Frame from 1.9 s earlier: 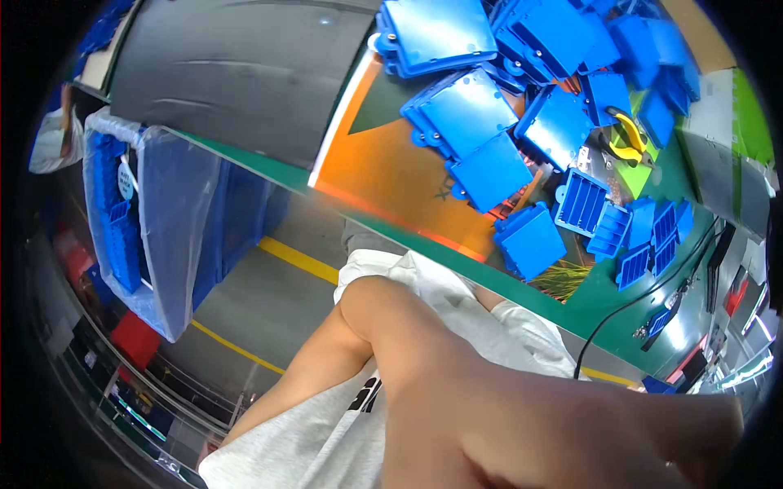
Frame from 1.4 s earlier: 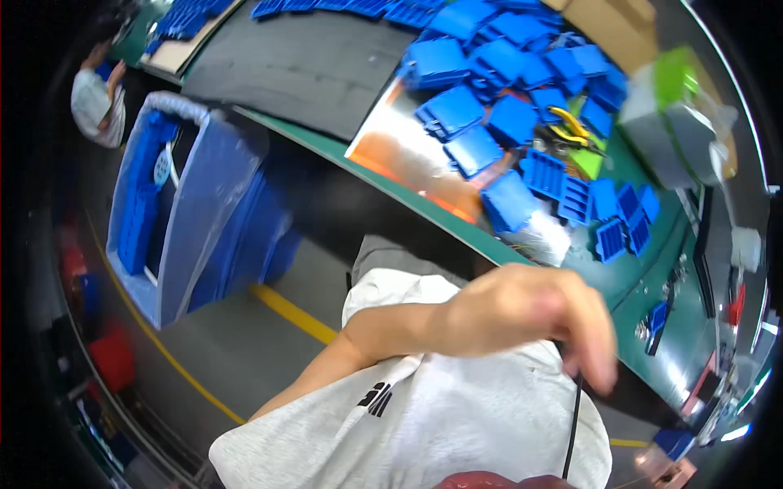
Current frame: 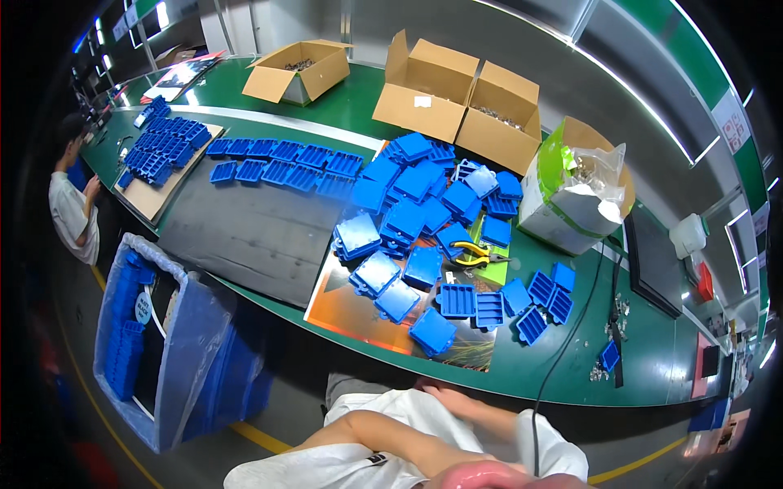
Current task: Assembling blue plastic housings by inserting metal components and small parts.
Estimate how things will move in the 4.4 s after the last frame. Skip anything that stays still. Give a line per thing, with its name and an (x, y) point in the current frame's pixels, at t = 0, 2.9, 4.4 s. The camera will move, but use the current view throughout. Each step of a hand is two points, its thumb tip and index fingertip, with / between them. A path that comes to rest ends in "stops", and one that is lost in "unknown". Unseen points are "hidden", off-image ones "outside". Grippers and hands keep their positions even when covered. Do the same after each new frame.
left hand: (510, 485)/(523, 488) (472, 414)/(460, 408) (502, 401)/(487, 406)
right hand: (421, 393)/(414, 390) (415, 412)/(407, 396) (419, 413)/(411, 396)

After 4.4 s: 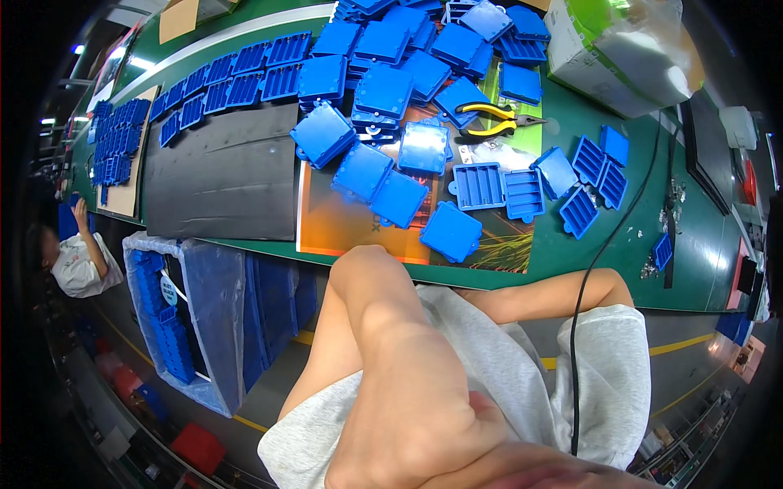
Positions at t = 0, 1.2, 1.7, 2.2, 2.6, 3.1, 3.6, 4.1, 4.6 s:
blue plastic slotted housing: hidden hidden hidden outside outside outside outside (762, 274) hidden
left hand: (497, 481)/(481, 466) (487, 457)/(465, 441) (474, 24)/(474, 36) (404, 38)/(392, 3) (387, 34)/(372, 3) (378, 40)/(359, 13) outside (543, 15)/(554, 27) (656, 143)/(658, 94)
right hand: (452, 319)/(443, 294) (457, 381)/(434, 378) (419, 350)/(400, 334) (623, 200)/(587, 168) (595, 221)/(554, 171) (579, 202)/(540, 151) (573, 172)/(551, 100) (632, 96)/(590, 65) (674, 137)/(634, 109)

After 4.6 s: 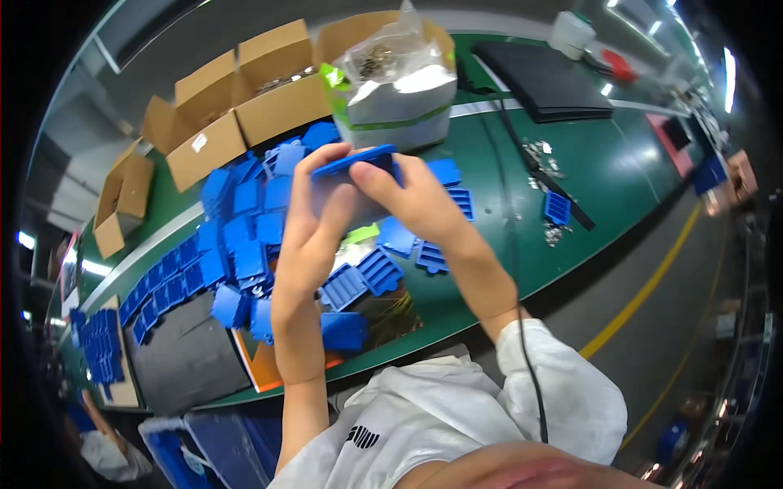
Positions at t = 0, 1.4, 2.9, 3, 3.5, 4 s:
blue plastic slotted housing: (355, 164) (519, 104) (648, 105) (651, 105) (648, 110) (607, 129)
left hand: (351, 188)/(341, 148) (379, 70)/(377, 65) (384, 60)/(370, 61) (380, 58)/(367, 60) (360, 13)/(361, 17) (266, 170)/(266, 153)
right hand: (358, 168)/(344, 172) (520, 93)/(487, 92) (508, 91)/(469, 92) (505, 91)/(464, 93) (500, 89)/(465, 93) (411, 113)/(400, 116)

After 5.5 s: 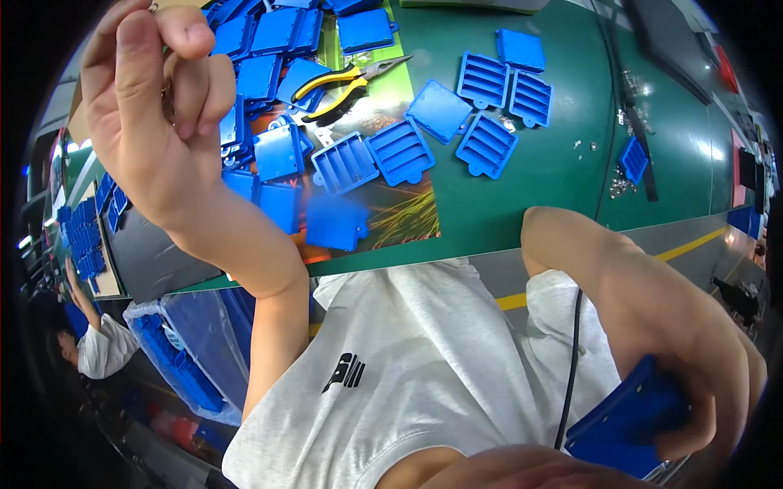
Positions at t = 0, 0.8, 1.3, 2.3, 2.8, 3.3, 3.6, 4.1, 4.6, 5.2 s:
blue plastic slotted housing: (630, 422) outside (388, 21) (475, 231) (491, 238) (495, 237) (492, 233) (485, 222) (444, 257) (396, 337)
small metal contact plates: (154, 7) hidden hidden (491, 132) (508, 155) (515, 162) (519, 158) (504, 151) (504, 124) (246, 15)
left hand: (114, 56)/outside (189, 7)/outside outside (486, 108)/(483, 112) (507, 150)/(490, 147) (504, 154)/(489, 156) (501, 146)/(484, 148) (501, 139)/(485, 145) (492, 113)/(483, 111) (212, 40)/(240, 27)
right hand: (660, 475)/outside outside outside (525, 143)/(491, 156) (528, 170)/(501, 167) (532, 173)/(503, 168) (529, 172)/(502, 164) (525, 162)/(497, 152) (474, 208)/(437, 220) (395, 343)/(383, 327)

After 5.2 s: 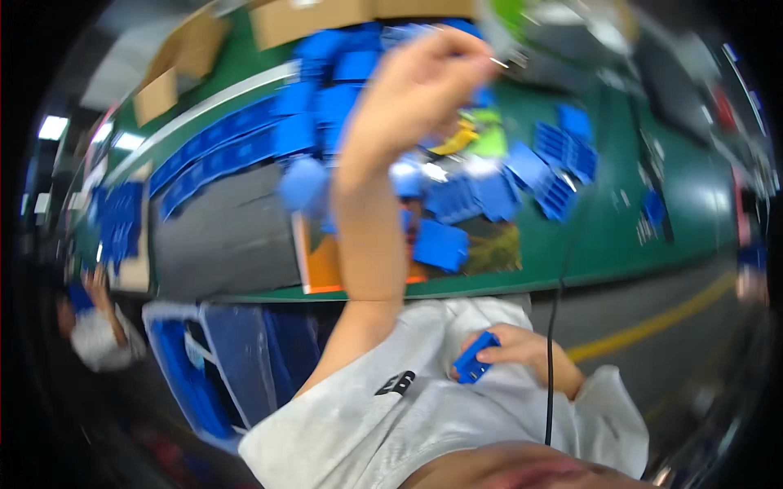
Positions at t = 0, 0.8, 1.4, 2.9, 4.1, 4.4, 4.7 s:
blue plastic slotted housing: (476, 357) (631, 78) (597, 97) (531, 100) stops
small metal contact plates: (509, 61) (493, 23) (515, 42) (523, 57) stops
left hand: (489, 62)/(488, 63) (475, 34)/(470, 34) (500, 47)/(492, 48) (509, 64)/(500, 63) stops
right hand: (478, 361)/(461, 350) (664, 65)/(613, 41) (620, 76)/(576, 68) (552, 68)/(521, 80) (542, 69)/(509, 92) stops

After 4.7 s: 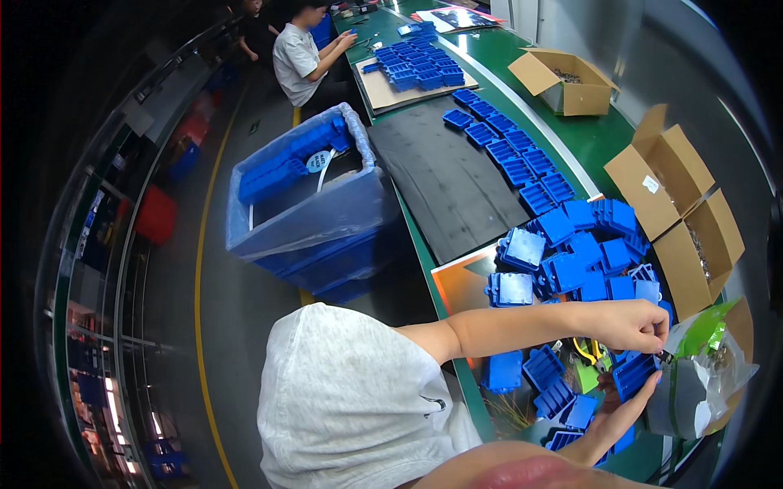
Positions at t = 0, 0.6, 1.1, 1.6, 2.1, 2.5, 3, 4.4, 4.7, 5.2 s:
blue plastic slotted housing: (635, 375) (634, 372) (641, 374) (639, 381) (640, 386) (637, 376) (634, 375) (636, 375) (621, 363) (626, 350)
small metal contact plates: (664, 357) (665, 354) (595, 315) (524, 279) (465, 251) (471, 263) (472, 261) (455, 256) (519, 253) (646, 338)
left hand: (656, 348)/(652, 345) (660, 347)/(655, 344) (360, 92)/(359, 105) (249, 0)/(254, 5) (456, 252)/(457, 253) (462, 269)/(459, 269) (461, 270)/(459, 270) (448, 264)/(447, 262) (509, 255)/(509, 251) (642, 331)/(645, 324)
right hand: (660, 371)/(637, 361) (661, 370)/(639, 361) (670, 378)/(635, 367) (669, 386)/(633, 371) (666, 390)/(635, 379) (663, 378)/(631, 367) (663, 376)/(634, 364) (658, 373)/(641, 358) (653, 369)/(634, 344) (651, 364)/(637, 346)

